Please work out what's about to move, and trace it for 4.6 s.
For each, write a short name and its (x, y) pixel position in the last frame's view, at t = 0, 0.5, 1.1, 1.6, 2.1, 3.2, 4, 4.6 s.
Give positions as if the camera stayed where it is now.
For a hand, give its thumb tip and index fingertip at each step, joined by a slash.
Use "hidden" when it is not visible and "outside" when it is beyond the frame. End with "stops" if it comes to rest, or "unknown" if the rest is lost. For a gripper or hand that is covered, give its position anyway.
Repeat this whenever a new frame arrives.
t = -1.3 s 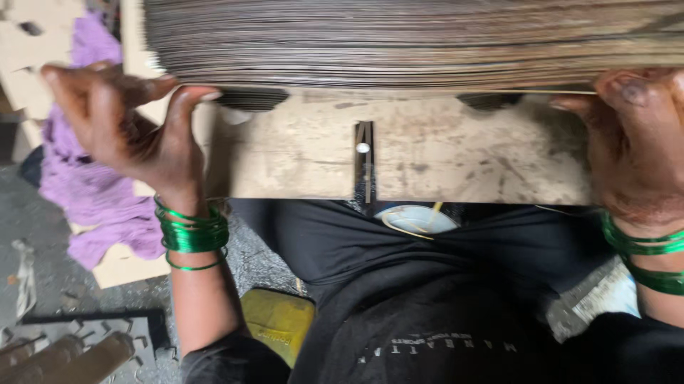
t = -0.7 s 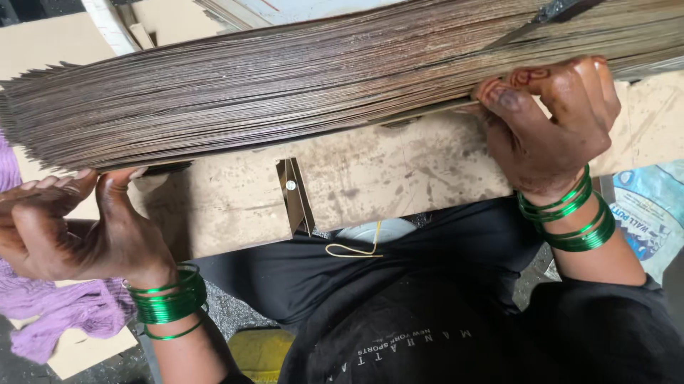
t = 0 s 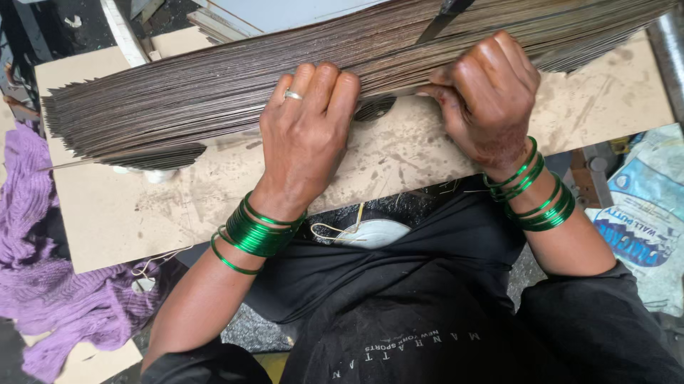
dark-handled knife: (449, 11) (449, 11) (566, 96) (496, 82) (503, 62) hidden (498, 26) (498, 26)
stack of long thin metal sheets: (347, 69) (346, 73) (348, 64) (354, 69) (353, 64) (343, 60) (341, 94) (353, 123)
left hand: (342, 104)/(345, 99) (347, 103)/(342, 96) (347, 107)/(338, 98) (336, 105)/(337, 96) (333, 100)/(335, 97) (317, 107)/(325, 51) (224, 161)/(265, 112) (255, 190)/(283, 130)
right hand: (433, 87)/(448, 82) (444, 83)/(467, 78) (567, 98)/(577, 103) (498, 104)/(462, 114) (492, 101)/(470, 123) unknown

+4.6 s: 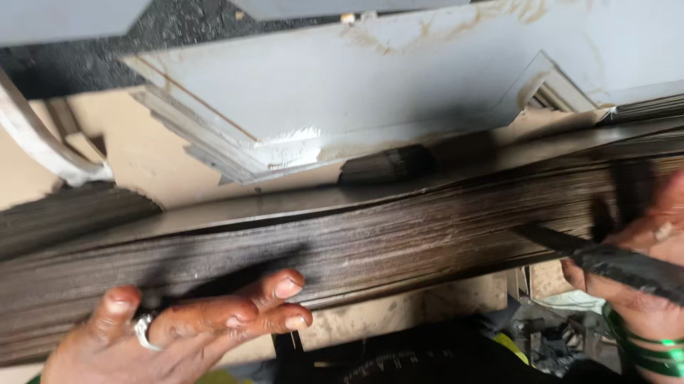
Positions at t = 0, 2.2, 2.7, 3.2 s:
stack of long thin metal sheets: (374, 245) (279, 175) (311, 179) (354, 184)
left hand: (242, 333)/(286, 282) (291, 246)/(342, 240) unknown

